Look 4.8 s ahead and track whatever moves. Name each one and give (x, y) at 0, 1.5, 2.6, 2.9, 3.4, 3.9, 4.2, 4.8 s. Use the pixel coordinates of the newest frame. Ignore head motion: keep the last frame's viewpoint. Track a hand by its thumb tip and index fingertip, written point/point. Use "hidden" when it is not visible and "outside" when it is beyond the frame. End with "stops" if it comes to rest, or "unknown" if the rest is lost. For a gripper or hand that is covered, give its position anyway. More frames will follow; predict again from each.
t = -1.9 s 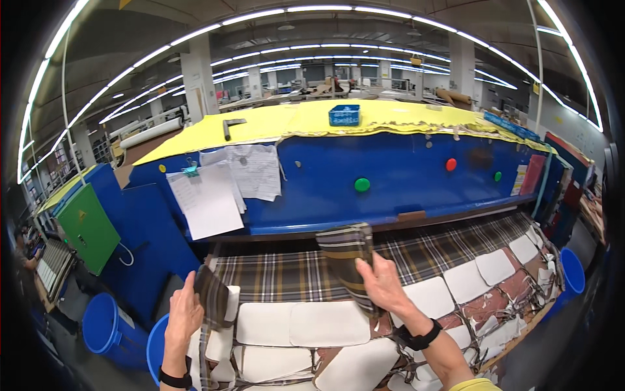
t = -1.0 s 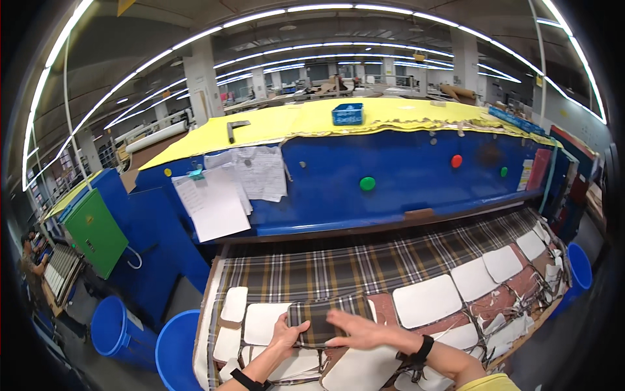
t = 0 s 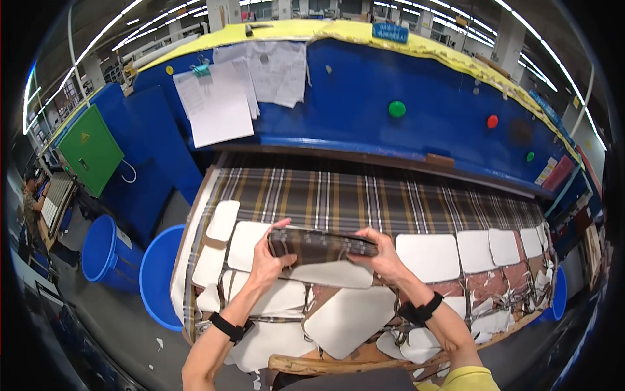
stack of plaid fabric pieces: (320, 245) outside hidden hidden hidden hidden hidden hidden
left hand: (295, 260)/(291, 223) outside/(366, 378) outside outside outside unknown
right hand: (349, 258)/(352, 243) outside unknown

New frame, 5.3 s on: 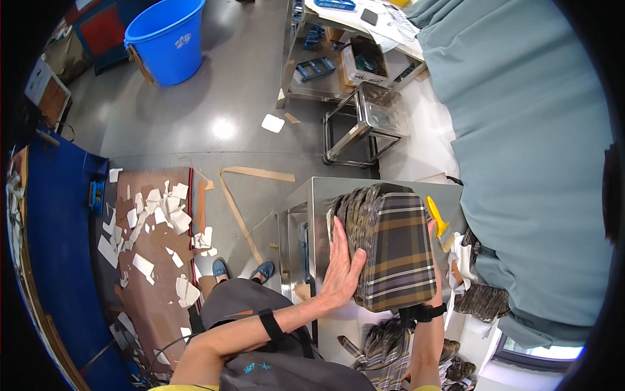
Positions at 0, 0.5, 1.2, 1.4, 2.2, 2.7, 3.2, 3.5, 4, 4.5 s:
left hand: (359, 249)/(331, 219) (351, 244)/(326, 228) (311, 222)/(312, 209) (293, 252)/(309, 248) (144, 361)/(150, 342) (63, 303)/(64, 289) unknown
right hand: (439, 248)/(412, 243) (433, 246)/(412, 239) (481, 244)/(463, 227) (490, 332)/(470, 293) outside unknown

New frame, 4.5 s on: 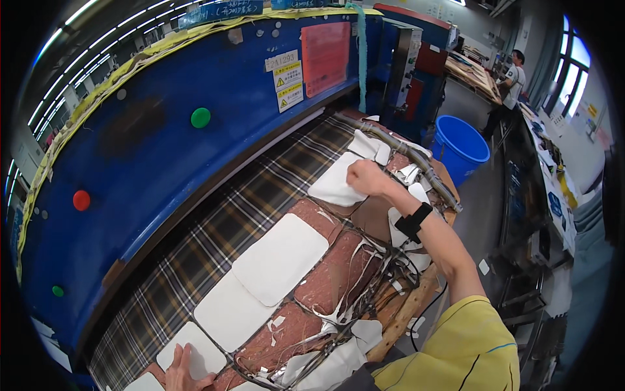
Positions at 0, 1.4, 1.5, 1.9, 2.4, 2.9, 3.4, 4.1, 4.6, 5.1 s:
white cut fabric pieces: (191, 354) (221, 308) (221, 308) (221, 309) (219, 311) (217, 304) (241, 260) (260, 266) stops
white cut fabric sheets: (340, 181) (343, 183) (344, 183) (344, 181) (363, 161) (430, 123) (380, 138) (376, 135) (467, 123) (399, 140)
left hand: (201, 373)/(183, 348) (244, 339)/(221, 308) (245, 339)/(221, 308) (246, 338)/(220, 307) (241, 336)/(220, 309) (221, 326)/(214, 304) (239, 287)/(234, 260) (280, 285)/(261, 255) (300, 278)/(270, 248) (301, 277)/(271, 248)
right hand: (350, 178)/(352, 179) (345, 219)/(345, 199) (345, 219)/(345, 199) (342, 215)/(344, 198) (379, 171)/(382, 180) (417, 131)/(420, 133) (355, 155)/(362, 148) (367, 148)/(369, 144) (467, 124)/(469, 124) (411, 142)/(406, 141)

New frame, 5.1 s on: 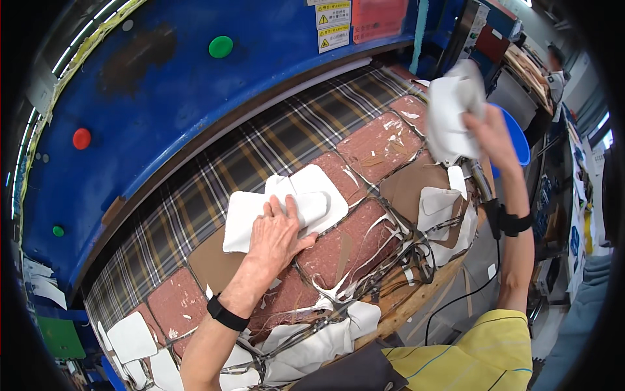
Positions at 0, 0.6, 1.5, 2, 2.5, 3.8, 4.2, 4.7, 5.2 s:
white cut fabric pieces: (273, 217) (276, 215) (221, 266) (242, 242) (210, 243) outside outside outside hidden
white cut fabric sheets: (455, 112) (366, 171) (366, 169) (364, 159) (369, 169) outside (128, 388) outside hidden
left hand: (311, 238)/(285, 199) (308, 234)/(285, 199) (244, 275)/(238, 245) (273, 259)/(258, 235) (220, 265)/(202, 245) outside/(177, 388) outside (112, 375)/(94, 376) (108, 356)/(99, 342)
right hand: (466, 119)/(461, 116) (367, 191)/(365, 186) (377, 187)/(371, 181) (376, 176)/(370, 164) (371, 195)/(367, 190) outside outside/(132, 390) (148, 335)/(139, 321) (157, 363)/(153, 351)

